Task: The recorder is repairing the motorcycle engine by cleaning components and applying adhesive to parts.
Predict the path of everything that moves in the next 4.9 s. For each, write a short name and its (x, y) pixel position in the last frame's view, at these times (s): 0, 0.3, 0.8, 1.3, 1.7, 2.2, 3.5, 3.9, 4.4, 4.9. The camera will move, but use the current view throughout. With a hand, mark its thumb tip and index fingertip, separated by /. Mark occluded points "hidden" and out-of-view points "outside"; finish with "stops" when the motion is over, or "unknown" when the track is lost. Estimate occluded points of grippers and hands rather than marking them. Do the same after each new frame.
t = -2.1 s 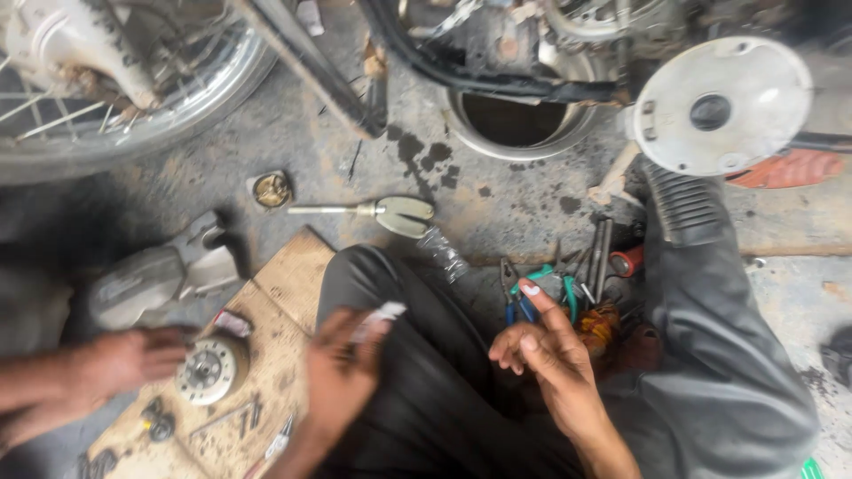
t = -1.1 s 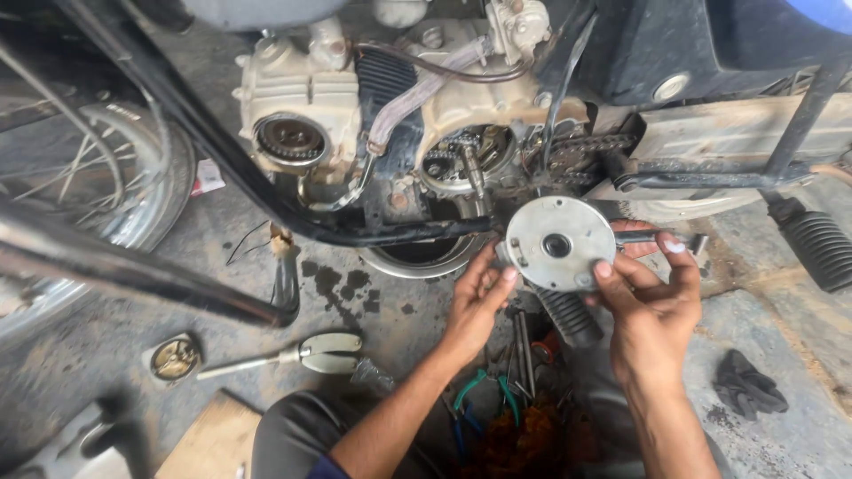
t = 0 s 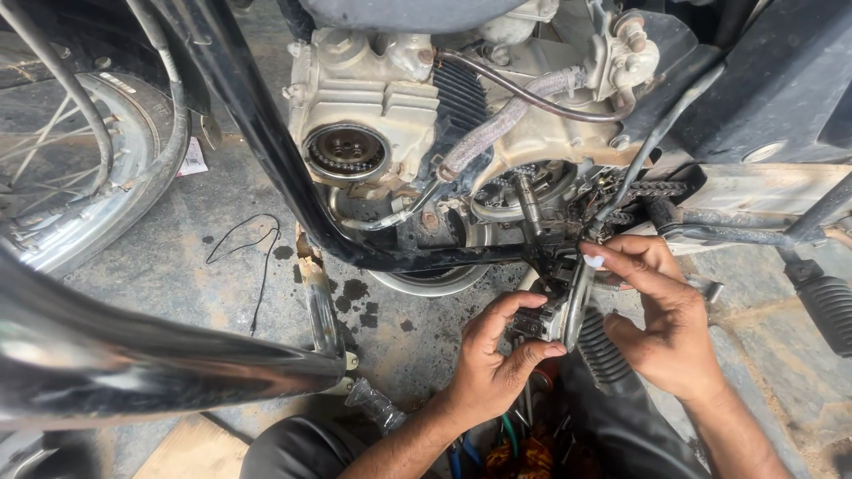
left hand: (558, 348)/(544, 301) (559, 352)/(541, 300) (564, 356)/(546, 300) (563, 355)/(546, 295) (560, 353)/(542, 289) (558, 352)/(539, 281) (526, 316)/(518, 277) (489, 290)/(510, 295) (495, 299)/(515, 302) (496, 301)/(521, 302)
right hand: (612, 326)/(588, 250) (621, 330)/(587, 261) (626, 336)/(592, 267) (637, 357)/(584, 301) (625, 361)/(577, 293) (616, 374)/(569, 331) (625, 396)/(600, 376) (599, 432)/(674, 350) (599, 450)/(675, 347) (579, 435)/(653, 377)

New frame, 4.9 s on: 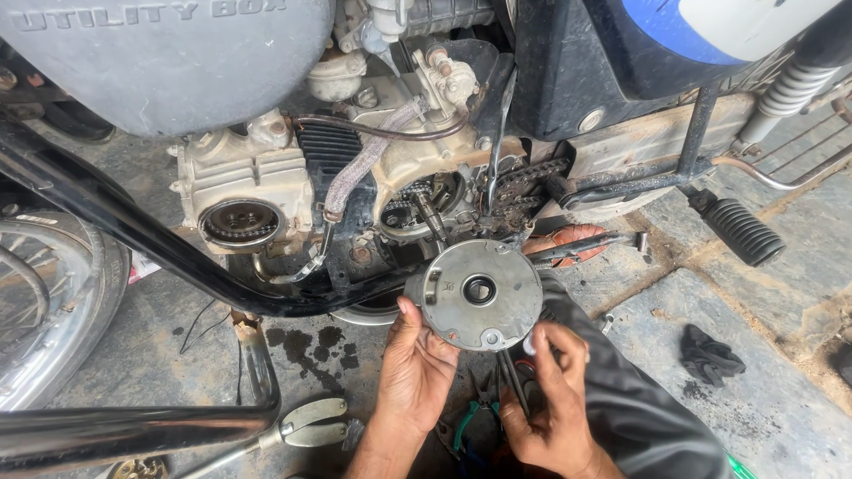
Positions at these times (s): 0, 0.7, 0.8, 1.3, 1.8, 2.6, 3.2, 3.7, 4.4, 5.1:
round metal stator plate with coils: (479, 294) (496, 290) (496, 289) (496, 286) (502, 287) (492, 299) (489, 301) (486, 301) (485, 298) (482, 295)
left hand: (402, 302)/(427, 295) (419, 308)/(438, 305) (421, 309)/(439, 305) (426, 315)/(436, 300) (430, 315)/(444, 294) (433, 324)/(432, 289) (427, 326)/(429, 292) (430, 327)/(428, 297) (436, 331)/(430, 299) (436, 330)/(431, 300)
right hand: (514, 396)/(542, 325) (502, 389)/(533, 343) (498, 390)/(529, 347) (484, 375)/(525, 345) (486, 369)/(483, 345) (538, 357)/(546, 259) (526, 366)/(551, 264) (512, 354)/(519, 255) (509, 320)/(508, 243) (496, 320)/(480, 252)

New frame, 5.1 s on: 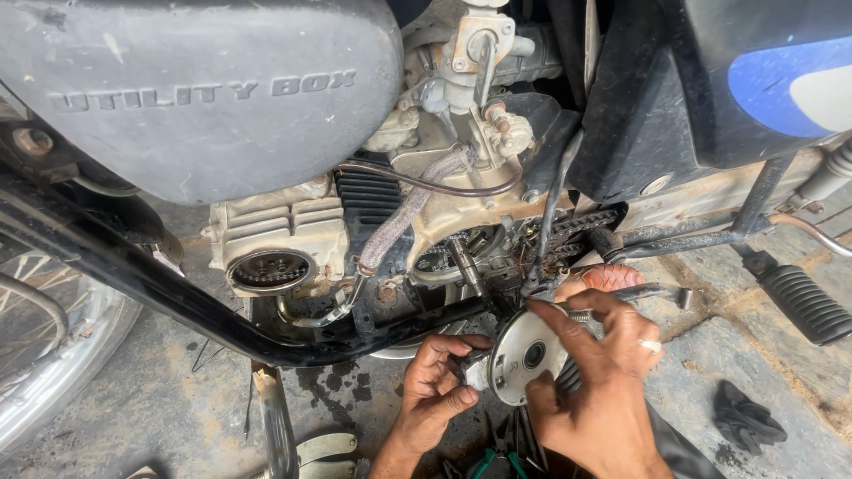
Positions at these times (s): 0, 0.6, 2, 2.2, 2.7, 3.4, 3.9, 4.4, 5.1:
round metal stator plate with coils: (524, 353) (521, 353) (491, 357) (490, 356) (496, 358) (504, 352) (516, 350) (510, 345) (493, 356)
left hand: (473, 390)/(467, 352) (471, 389)/(465, 351) (436, 358)/(469, 352) (436, 358)/(470, 352) (440, 358)/(473, 351) (441, 358)/(476, 351) (440, 360)/(484, 340) (439, 358)/(477, 346) (436, 354)/(474, 344)
right hand: (545, 391)/(533, 314) (545, 395)/(515, 323) (578, 467)/(557, 313) (564, 454)/(569, 335) (574, 445)/(567, 314) (544, 458)/(575, 392) (542, 442)/(564, 407) (544, 464)/(552, 440) (561, 466)/(540, 307)

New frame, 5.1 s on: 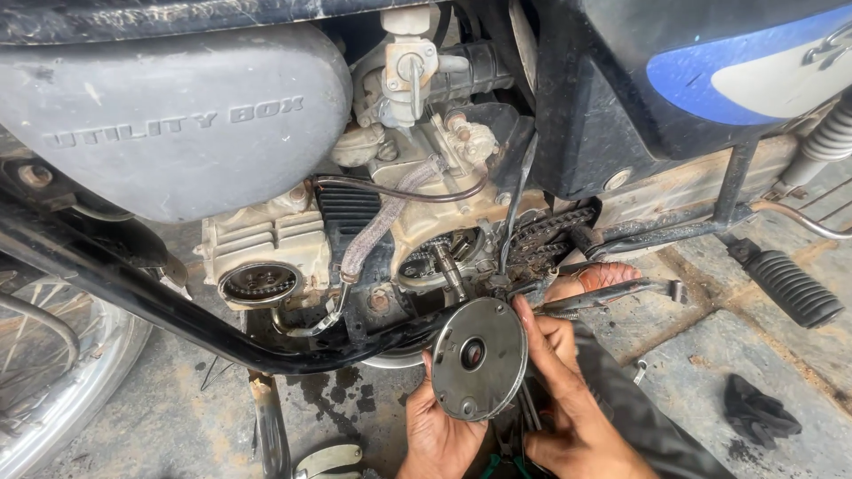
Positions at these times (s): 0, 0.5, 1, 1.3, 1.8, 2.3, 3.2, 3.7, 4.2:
round metal stator plate with coils: (478, 357) (478, 359) (490, 358) (507, 354) (499, 349) (497, 348) (497, 345) (492, 352) (467, 347)
left hand: (423, 357)/(459, 345) (421, 357)/(460, 344) (419, 360)/(453, 345) (433, 366)/(438, 338) (463, 389)/(445, 358) (472, 390)/(453, 358) (457, 375)/(443, 344) (434, 355)/(457, 341) (459, 363)/(480, 355)
right hand: (532, 455)/(511, 307) (558, 438)/(523, 307) (557, 442)/(561, 350) (589, 410)/(580, 327) (536, 397)/(526, 301) (526, 399)/(488, 324) (545, 414)/(492, 379) (546, 422)/(553, 330) (487, 411)/(527, 343)

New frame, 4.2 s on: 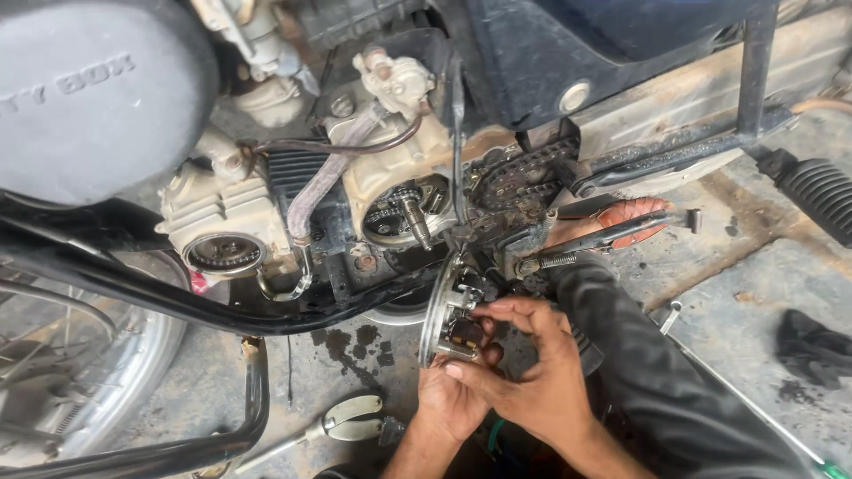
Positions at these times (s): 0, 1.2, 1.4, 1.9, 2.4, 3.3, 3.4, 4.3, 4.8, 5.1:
round metal stator plate with coils: (451, 311) (478, 293) (486, 291) (491, 275) (485, 266) (473, 259) (473, 261) (460, 243) (456, 231) (455, 224)
left hand: (454, 328)/(476, 321) (455, 355)/(463, 309) (466, 338)/(494, 285) (461, 311)/(495, 262) (443, 308)/(479, 259) (440, 289)/(471, 252) (439, 290)/(470, 250) (435, 275)/(456, 234) (431, 268)/(448, 222) (424, 255)/(448, 212)
right hand: (455, 372)/(499, 307) (481, 340)/(518, 304) (492, 332)/(524, 310) (491, 311)/(524, 303) (517, 281)/(531, 251) (509, 290)/(515, 198) (510, 292)/(526, 201) (493, 270)/(533, 284) (491, 256)/(525, 268) (483, 249)/(516, 268)

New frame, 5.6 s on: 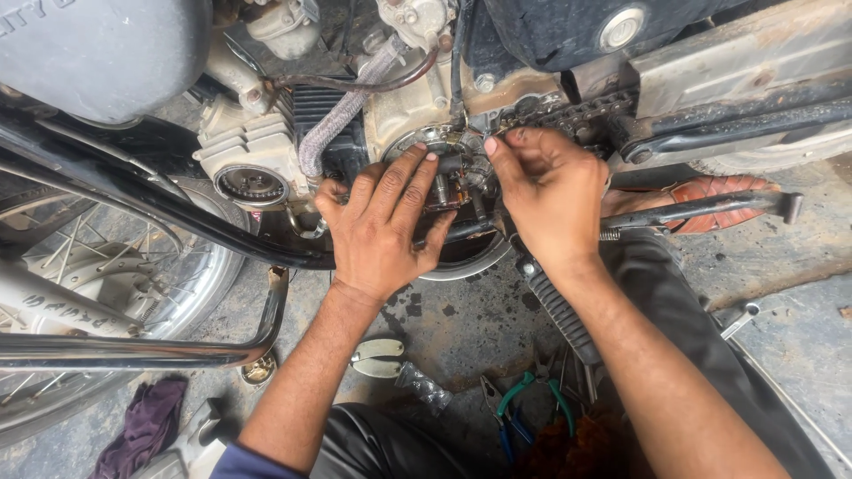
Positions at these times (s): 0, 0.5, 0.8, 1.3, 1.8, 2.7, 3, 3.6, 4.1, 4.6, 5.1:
round metal stator plate with coils: (446, 170) (464, 169) (466, 168) (491, 164) (494, 166) (462, 168) (456, 170) (450, 170) (448, 182) (453, 188) (453, 191)
left hand: (452, 216)/(433, 158) (471, 213)/(456, 137) (474, 190)/(458, 132) (481, 153)/(482, 114) (487, 157)/(487, 124) (462, 164)/(431, 122) (445, 180)/(413, 145) (443, 209)/(408, 159) (462, 212)/(408, 160) (463, 211)/(421, 168) (463, 211)/(409, 171)
right hand: (491, 146)/(506, 143) (495, 145)/(504, 143) (500, 147)/(507, 141) (503, 142)/(513, 134) (503, 145)/(528, 155) (516, 132)/(564, 141) (508, 143)/(544, 155) (488, 202)/(506, 213) (490, 189)/(497, 199) (494, 191)/(496, 201) (496, 186)/(497, 188)

